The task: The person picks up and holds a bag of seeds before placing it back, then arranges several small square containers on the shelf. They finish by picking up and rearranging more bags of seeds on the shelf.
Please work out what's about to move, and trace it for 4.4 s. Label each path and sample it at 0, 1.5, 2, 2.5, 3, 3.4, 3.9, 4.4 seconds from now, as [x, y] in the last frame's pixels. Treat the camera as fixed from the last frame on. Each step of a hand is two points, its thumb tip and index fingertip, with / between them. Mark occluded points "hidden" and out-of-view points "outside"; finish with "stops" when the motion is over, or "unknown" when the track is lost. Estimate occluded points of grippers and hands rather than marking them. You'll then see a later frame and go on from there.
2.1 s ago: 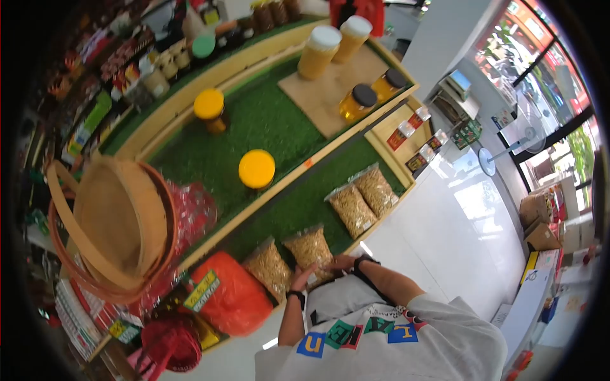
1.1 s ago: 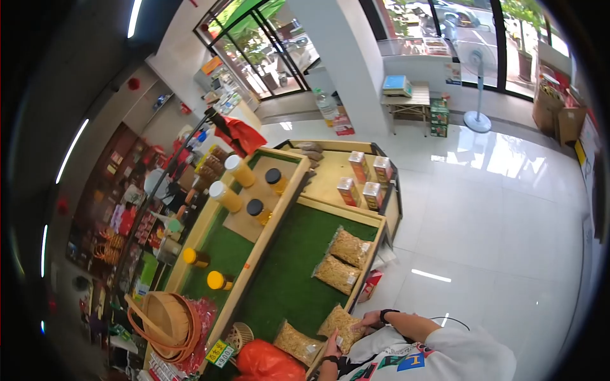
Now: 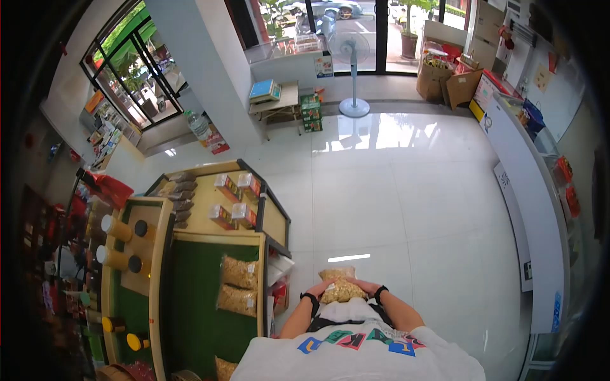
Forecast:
clear bag of pale yellow seeds: [340, 286] [321, 234] [304, 203] [300, 177] [309, 159] [312, 142] [291, 140] [260, 133]
left hand: [336, 280]/[340, 285] [312, 228]/[320, 233] [297, 199]/[304, 204] [293, 168]/[300, 175] [302, 155]/[310, 161] [308, 136]/[312, 145] [282, 136]/[290, 142] [255, 136]/[261, 142]
right hand: [347, 279]/[341, 287] [324, 226]/[330, 231] [306, 192]/[312, 203] [303, 166]/[309, 179] [311, 149]/[317, 158] [317, 134]/[322, 146] [289, 133]/[295, 141] [259, 123]/[271, 129]

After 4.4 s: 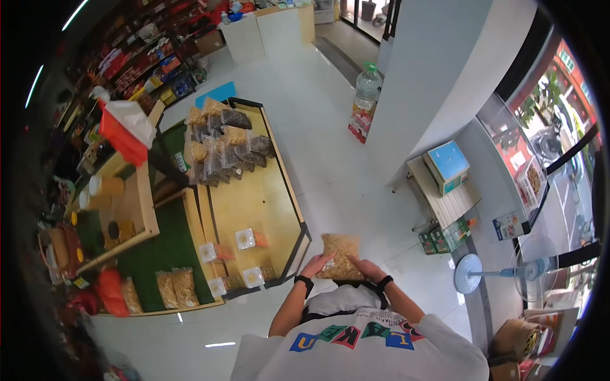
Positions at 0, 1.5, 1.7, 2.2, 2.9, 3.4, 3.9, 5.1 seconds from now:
clear bag of pale yellow seeds: [340, 257] [253, 190] [241, 187] [248, 176] [222, 191] [218, 199] [214, 195] [202, 191]
left hand: [331, 253]/[332, 258] [260, 203]/[240, 205] [254, 193]/[230, 199] [256, 178]/[234, 188] [234, 193]/[227, 192] [225, 200]/[220, 199] [220, 197]/[217, 200] [197, 190]/[200, 198]
right hand: [350, 257]/[353, 271] [273, 189]/[269, 185] [259, 176]/[250, 174] [265, 167]/[257, 165] [231, 179]/[223, 175] [222, 187]/[212, 182] [216, 188]/[211, 183] [247, 168]/[245, 170]

